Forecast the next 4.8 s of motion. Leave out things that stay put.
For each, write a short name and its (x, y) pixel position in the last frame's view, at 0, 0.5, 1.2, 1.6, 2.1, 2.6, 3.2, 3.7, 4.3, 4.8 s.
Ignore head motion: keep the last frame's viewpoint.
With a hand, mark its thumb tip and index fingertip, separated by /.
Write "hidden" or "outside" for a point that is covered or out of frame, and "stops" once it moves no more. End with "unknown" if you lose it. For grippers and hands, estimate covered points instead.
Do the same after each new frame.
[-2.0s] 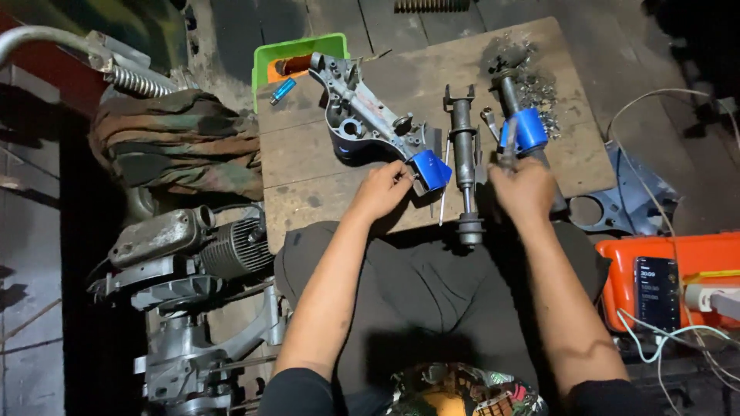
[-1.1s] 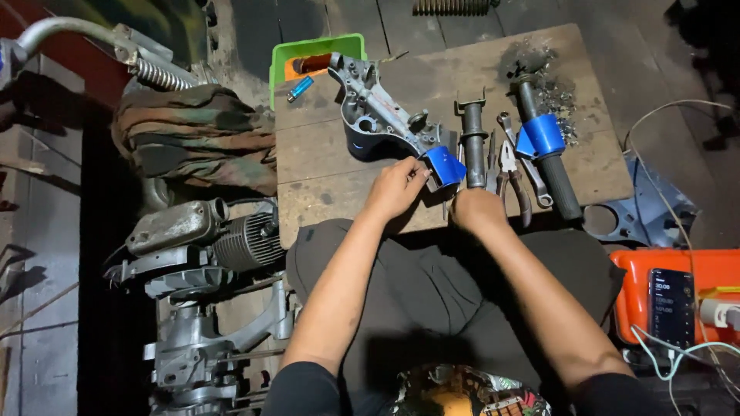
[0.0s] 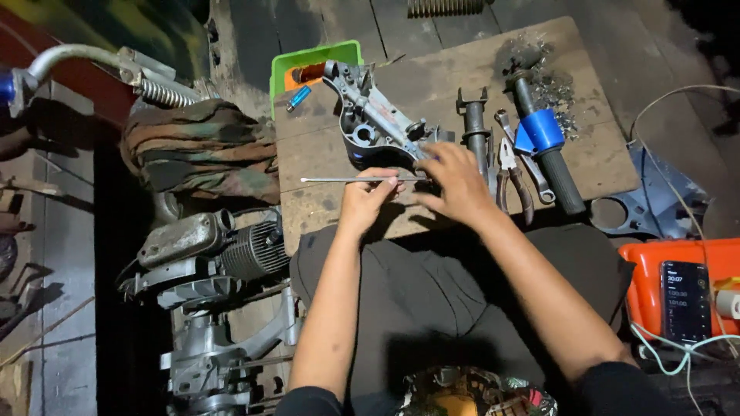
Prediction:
long thin metal screwdriver rod: (364, 179) (365, 195) (367, 192) (369, 192) (366, 200) (367, 192) (380, 197) (379, 199) (386, 207) (389, 214)
left hand: (394, 182)/(396, 172) (387, 188)/(387, 183) (390, 185)/(390, 181) (395, 185)/(393, 184) (398, 187)/(392, 187) (365, 202)/(348, 197) (382, 201)/(358, 217) (371, 205)/(359, 213) (377, 209)/(375, 214) (381, 221)/(379, 225)
right hand: (411, 199)/(417, 166) (434, 203)/(423, 149) (435, 203)/(424, 149) (435, 205)/(424, 151) (415, 184)/(414, 178) (416, 180)/(416, 176) (413, 184)/(415, 155) (419, 183)/(417, 159) (436, 217)/(439, 154) (445, 210)/(438, 157)

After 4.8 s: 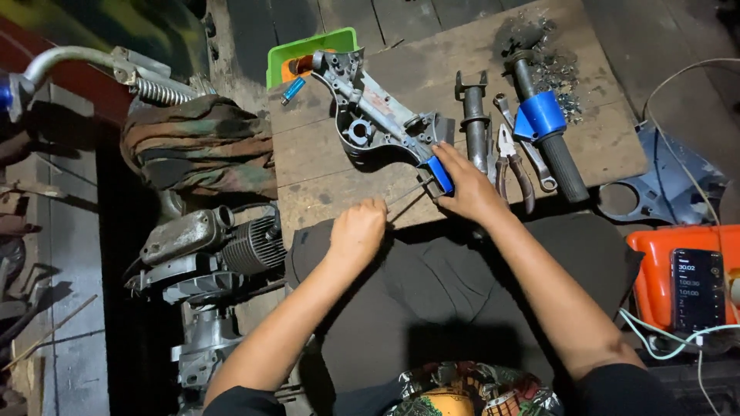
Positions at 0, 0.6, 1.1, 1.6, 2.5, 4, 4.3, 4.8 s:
long thin metal screwdriver rod: (383, 208) (386, 206) (388, 205) (383, 202) (382, 185) (378, 160) (386, 159) (421, 163)
left hand: (375, 214)/(373, 219) (375, 213)/(377, 219) (381, 214)/(380, 214) (378, 207)/(379, 211) (397, 182)/(389, 184) (398, 152)/(389, 149) (406, 162)/(392, 156) (436, 161)/(435, 148)
right hand: (441, 202)/(432, 147) (440, 202)/(433, 148) (439, 204)/(432, 149) (440, 203)/(433, 150) (439, 178)/(441, 127) (427, 146)/(430, 140) (428, 145)/(443, 125) (442, 156)/(449, 125)

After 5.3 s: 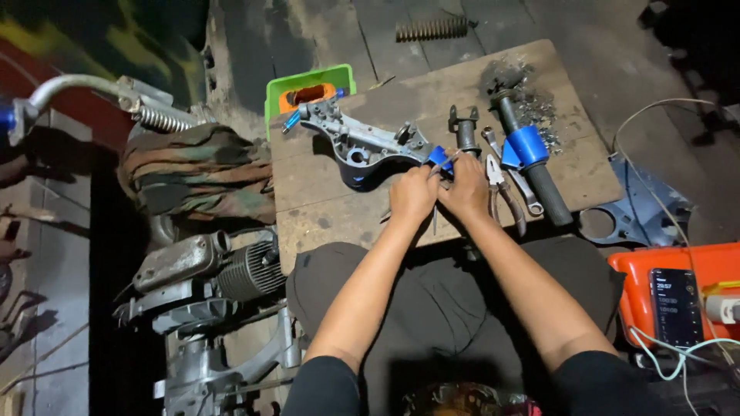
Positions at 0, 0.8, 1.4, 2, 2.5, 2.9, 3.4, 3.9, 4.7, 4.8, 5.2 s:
long thin metal screwdriver rod: (422, 183) (421, 189) (422, 187) (381, 194) (380, 196) (379, 190) stops
left hand: (434, 177)/(428, 179) (437, 185)/(429, 176) (434, 183)/(429, 175) (397, 190)/(392, 188) (423, 189)/(419, 175) (439, 177)/(432, 177) (440, 174)/(429, 181) (450, 178)/(428, 181) (443, 192)/(447, 184) (445, 194)/(446, 185) (446, 187)/(441, 179)

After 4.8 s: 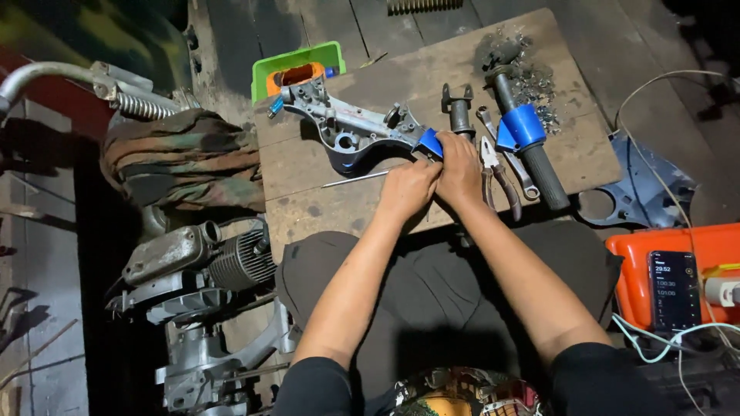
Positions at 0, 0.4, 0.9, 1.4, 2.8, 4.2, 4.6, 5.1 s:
small metal screw: hidden hidden hidden (399, 167) (414, 182) (405, 170) stops
left hand: (436, 179)/(438, 170) (437, 173)/(432, 164) (438, 168)/(431, 163) (411, 170)/(410, 159) (410, 183)/(412, 178) (414, 175)/(413, 178) (407, 170)/(418, 186) (411, 175)/(412, 168)
right hand: (435, 159)/(437, 134) (441, 163)/(436, 133) (441, 167)/(436, 134) (432, 169)/(437, 133) (420, 162)/(419, 192) (410, 158)/(405, 167) (419, 162)/(413, 167) (444, 173)/(442, 120)

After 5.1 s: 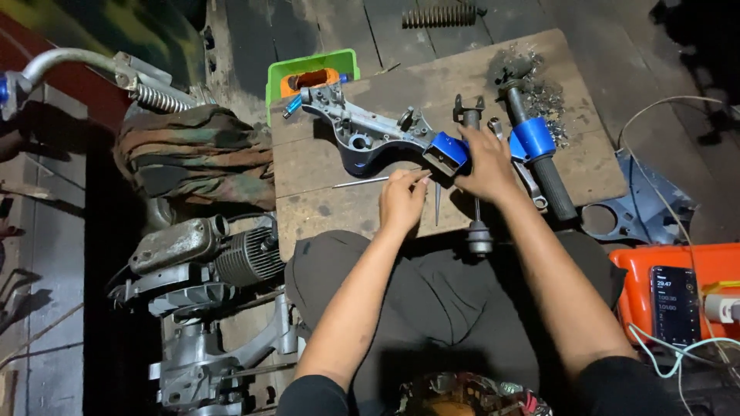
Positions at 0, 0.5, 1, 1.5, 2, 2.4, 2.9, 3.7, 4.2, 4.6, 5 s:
left hand: (426, 180)/(427, 173) (440, 168)/(439, 165) (437, 169)/(437, 166) (437, 168)/(436, 164) (439, 165)/(440, 163) (445, 170)/(441, 159) (441, 167)/(440, 156) (448, 166)/(442, 160) (441, 169)/(440, 164) (445, 165)/(440, 159) (438, 167)/(436, 153)

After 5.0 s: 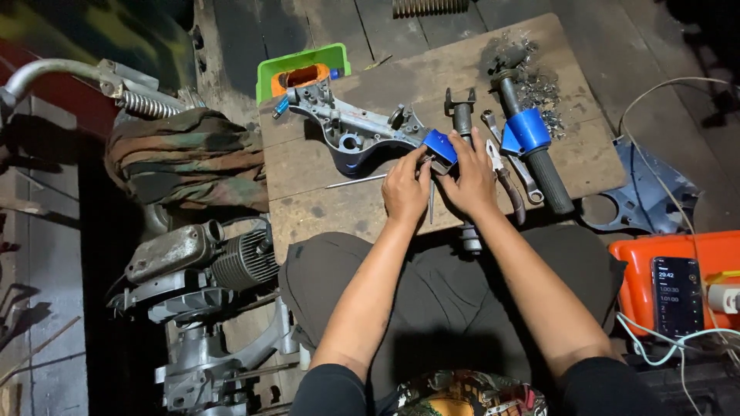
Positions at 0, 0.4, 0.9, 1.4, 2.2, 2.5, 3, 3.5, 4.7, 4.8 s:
left hand: (428, 163)/(426, 149) (434, 163)/(428, 159) (440, 163)/(425, 165) (436, 162)/(430, 160) (436, 165)/(427, 158) (432, 168)/(423, 166) (397, 183)/(394, 185) (407, 183)/(404, 182) (425, 168)/(416, 164) (428, 171)/(420, 166)
right hand: (442, 174)/(448, 136) (443, 174)/(448, 137) (442, 175)/(448, 137) (441, 173)/(449, 136) (443, 174)/(448, 137) (443, 173)/(449, 136) (443, 175)/(451, 138) (443, 174)/(452, 137) (448, 154)/(440, 139) (448, 164)/(440, 143)

